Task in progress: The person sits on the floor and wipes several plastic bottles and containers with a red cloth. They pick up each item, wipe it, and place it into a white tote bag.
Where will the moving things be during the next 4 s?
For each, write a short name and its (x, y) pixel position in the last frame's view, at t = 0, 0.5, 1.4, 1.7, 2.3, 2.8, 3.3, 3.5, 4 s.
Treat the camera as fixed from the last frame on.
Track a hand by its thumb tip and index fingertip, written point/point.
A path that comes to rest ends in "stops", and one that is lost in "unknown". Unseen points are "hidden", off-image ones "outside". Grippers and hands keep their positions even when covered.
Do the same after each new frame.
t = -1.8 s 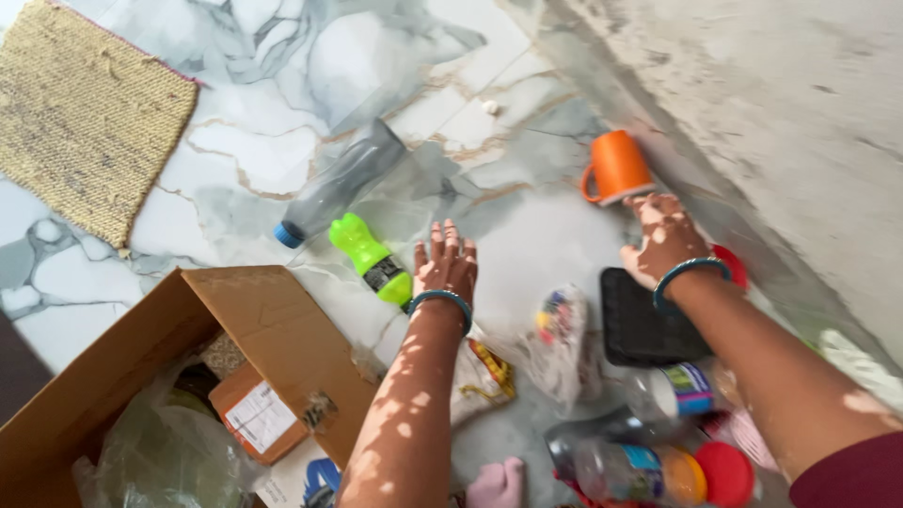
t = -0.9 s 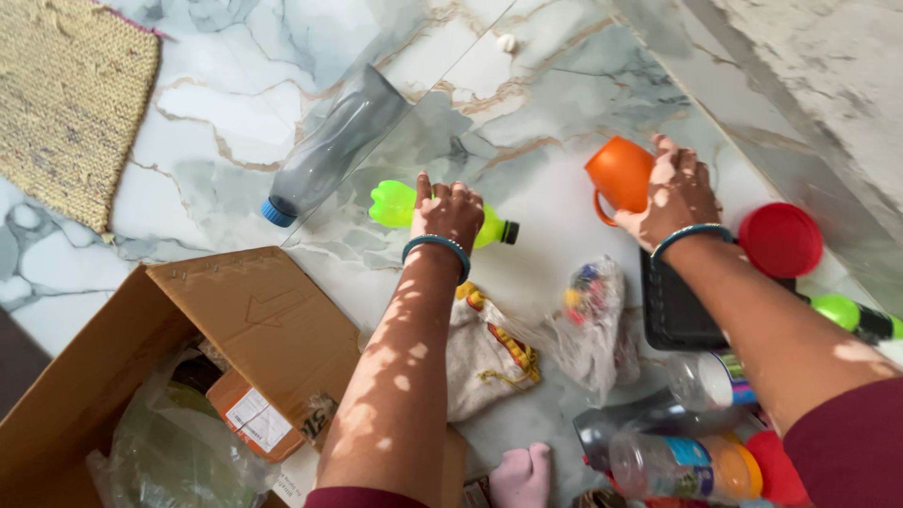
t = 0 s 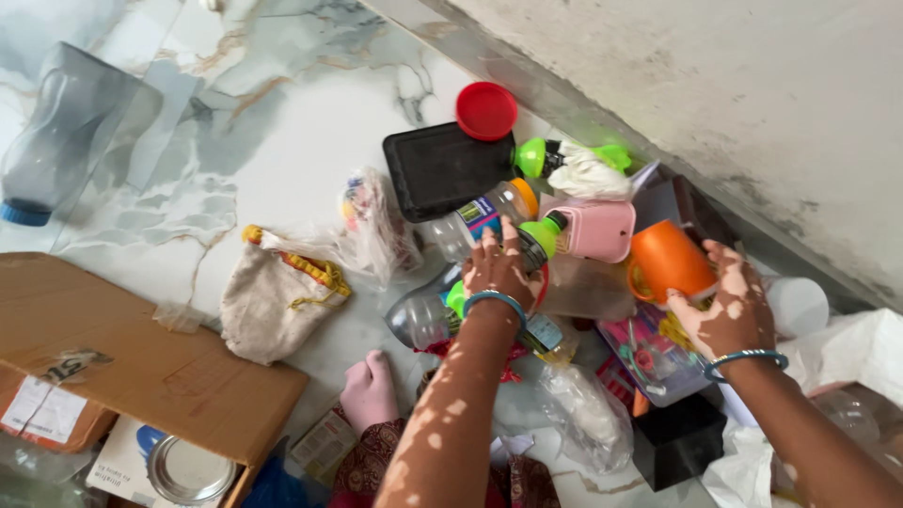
green soda bottle with black cap: (511, 258) (519, 301) stops
orange plastic mug: (669, 262) (634, 302) stops
grey translucent bottle with blue cap: (59, 134) (59, 134) (59, 134) (152, 125) (380, 146) (407, 213) (381, 238) stops
clear jar with orange lid and blue-purple label: (483, 219) (483, 219) (483, 219) (483, 219) (483, 219) (476, 275) (483, 299) (461, 286) (461, 286)
black rectangular plastic tray: (447, 168) (447, 168) (447, 168) (447, 168) (440, 180) (447, 242) (474, 258) stops
round red lid: (485, 110) (485, 110) (485, 110) (485, 110) (485, 110) (492, 183) (497, 194) stops
left hand: (544, 273)/(502, 214) (451, 242)/(408, 200) (102, 185)/outside (184, 199)/(113, 149) (373, 219)/(342, 153) (398, 292)/(373, 221) (441, 359)/(417, 308) (453, 417)/(437, 364) outside/(475, 482)
right hand: (669, 287)/(709, 239) (546, 210)/(548, 182) (184, 146)/(153, 113) (292, 123)/(278, 90) (468, 183)/(468, 143) (469, 236)/(479, 219) (497, 329)/(487, 294) (504, 379)/(493, 347) (513, 473)/(498, 450)

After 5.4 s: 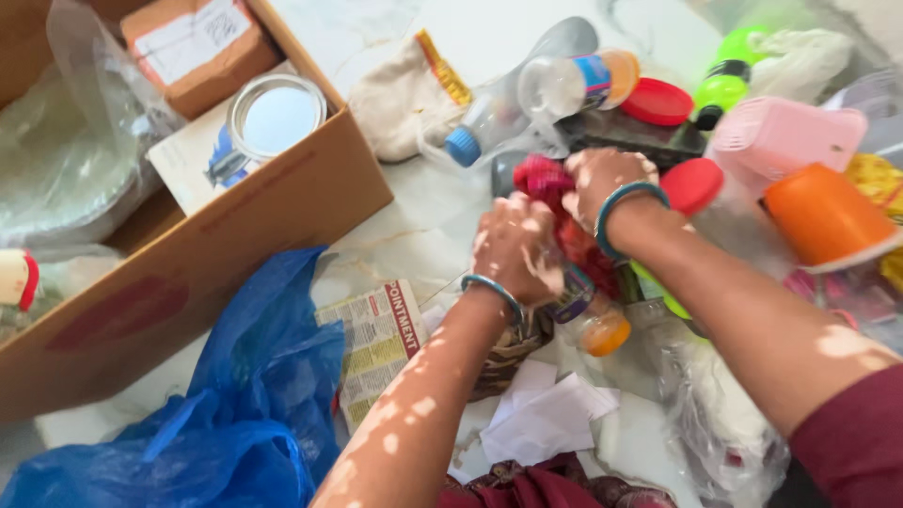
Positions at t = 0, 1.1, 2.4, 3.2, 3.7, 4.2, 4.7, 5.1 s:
green soda bottle with black cap: (663, 289) (663, 289) (663, 289) (663, 289) (709, 247) (637, 146) (651, 145) (494, 163)
red patterned cloth: (559, 205) outside (859, 106) (838, 126) (874, 132) outside (777, 95) (623, 145)
left hand: (554, 263)/(547, 216) (816, 81)/outside (834, 85)/(795, 103) (794, 84)/(772, 110) (695, 257)/(741, 215) (650, 207)/(621, 151) (704, 198)/(659, 160) (519, 212)/(478, 191)
right hand: (569, 195)/(575, 169) outside outside (872, 136)/outside (888, 136)/outside outside (764, 99)/(845, 23) (634, 149)/(646, 99)

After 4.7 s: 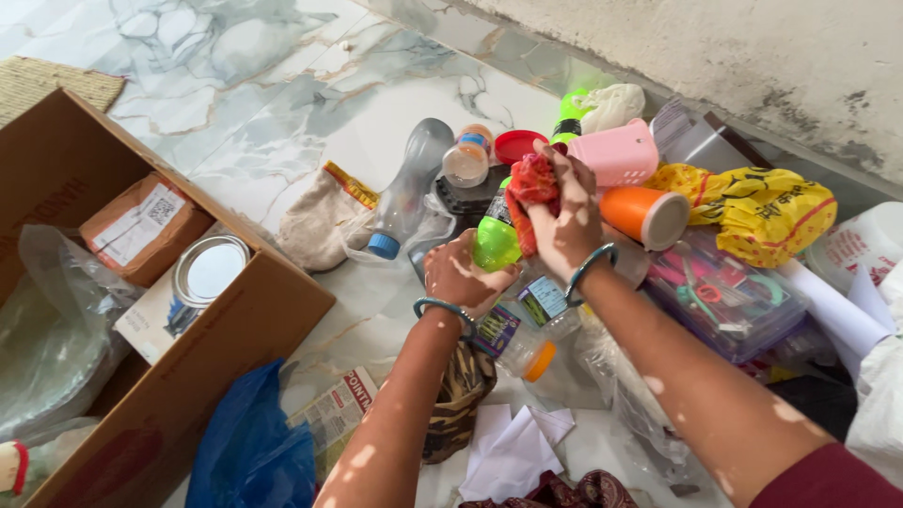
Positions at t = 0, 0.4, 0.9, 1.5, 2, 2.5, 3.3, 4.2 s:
green soda bottle with black cap: (498, 233) (396, 276) (402, 298) (400, 299) (400, 276) (397, 302) stops
red patterned cloth: (533, 190) (463, 244) (456, 340) (413, 254) (382, 319) (383, 301) (409, 278) (387, 284)
left hand: (519, 269)/(488, 248) (409, 313)/(378, 305) (411, 333)/(372, 317) (410, 346)/(366, 321) (396, 332)/(376, 319) (402, 342)/(364, 310) (385, 329)/(369, 309) (394, 333)/(376, 313)
right hand: (524, 197)/(541, 145) (468, 246)/(462, 212) (475, 354)/(447, 329) (423, 256)/(409, 225) (401, 340)/(364, 315) (397, 315)/(368, 285) (419, 298)/(390, 269) (409, 300)/(373, 272)

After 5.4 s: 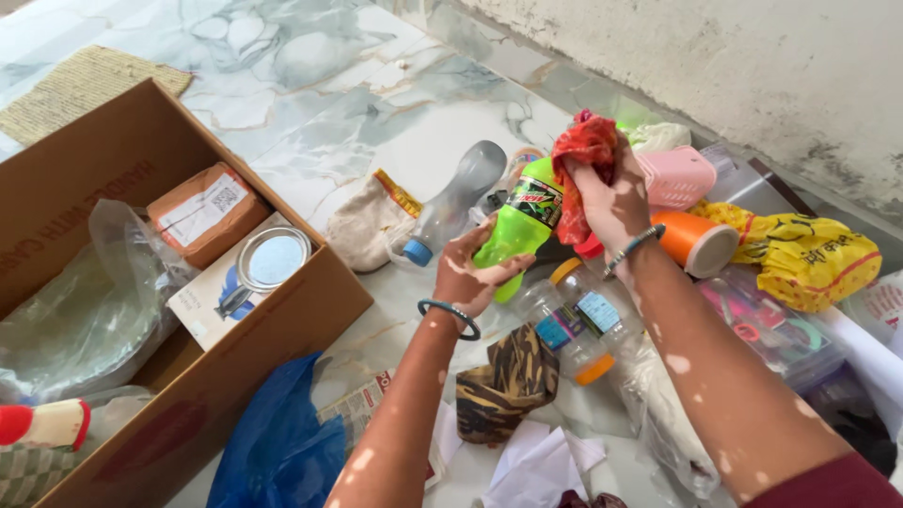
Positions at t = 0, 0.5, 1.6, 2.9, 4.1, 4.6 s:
green soda bottle with black cap: (523, 222) (564, 249) (557, 168) (595, 225) (521, 198) (550, 202)
red patterned cloth: (583, 167) (628, 183) (592, 256) (649, 214) (607, 270) (600, 271)
left hand: (529, 262)/(504, 223) (552, 267)/(559, 257) (566, 210)/(555, 201) (585, 246)/(579, 211) (506, 189)/(503, 183) (576, 211)/(520, 183)
right hand: (574, 157)/(588, 130) (636, 152)/(612, 151) (584, 235)/(578, 225) (654, 174)/(619, 178) (598, 245)/(572, 243) (616, 208)/(576, 211)

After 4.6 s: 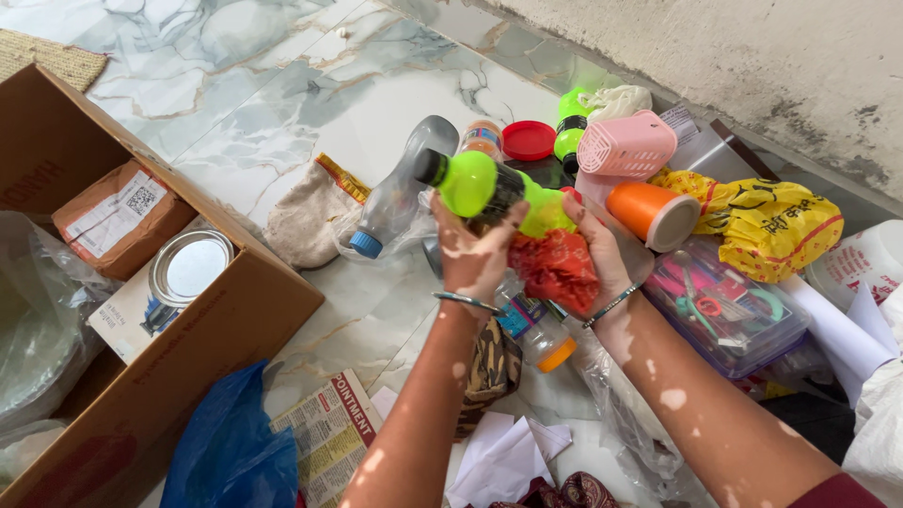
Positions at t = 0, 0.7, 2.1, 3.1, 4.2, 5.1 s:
green soda bottle with black cap: (497, 193) (491, 233) (496, 243) (472, 218) (527, 224) (549, 188)
red patterned cloth: (556, 265) (568, 210) (558, 239) (537, 251) (556, 239) (614, 224)
left hand: (524, 204)/(463, 173) (495, 264)/(489, 200) (511, 276)/(486, 213) (469, 202)/(451, 197) (526, 252)/(504, 189) (570, 200)/(511, 166)
right hand: (570, 196)/(529, 200) (593, 143)/(571, 177) (553, 213)/(538, 184) (536, 215)/(512, 217) (536, 212)/(508, 212) (650, 211)/(674, 170)

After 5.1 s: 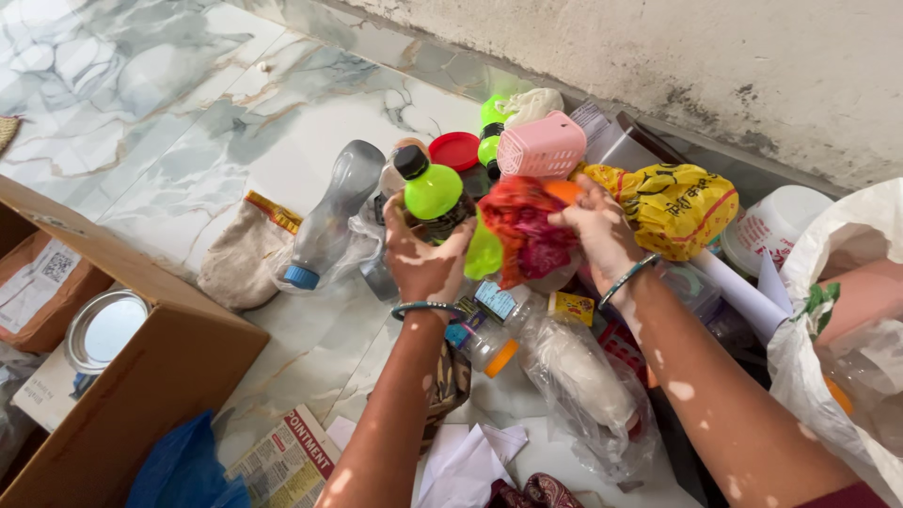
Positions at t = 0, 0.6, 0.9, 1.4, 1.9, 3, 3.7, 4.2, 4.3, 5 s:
green soda bottle with black cap: (442, 207) (574, 164) (806, 188) outside outside outside stops
red patterned cloth: (531, 229) (517, 240) (509, 246) (509, 246) (509, 246) (502, 238) (512, 225) (549, 145) (551, 118) (387, 91)
clear jar with orange lid and teal-purple label: (478, 339) (478, 339) (478, 339) (478, 339) (478, 339) (478, 339) (478, 339) (452, 283) (438, 249) (349, 115)
left hand: (470, 215)/(412, 188) (605, 191)/(537, 128) (792, 223)/(765, 152) outside/(900, 263) (899, 382)/(889, 317) (484, 254)/(479, 241) (472, 329)/(479, 317) (457, 313)/(436, 252) (454, 281)/(410, 230) (370, 127)/(362, 119)
right hand: (555, 213)/(575, 172) (581, 206)/(615, 136) (784, 238)/(902, 142) outside outside (516, 286)/(494, 199) (530, 232)/(513, 200) (550, 139)/(562, 100) (554, 112)/(570, 62) (384, 116)/(383, 12)

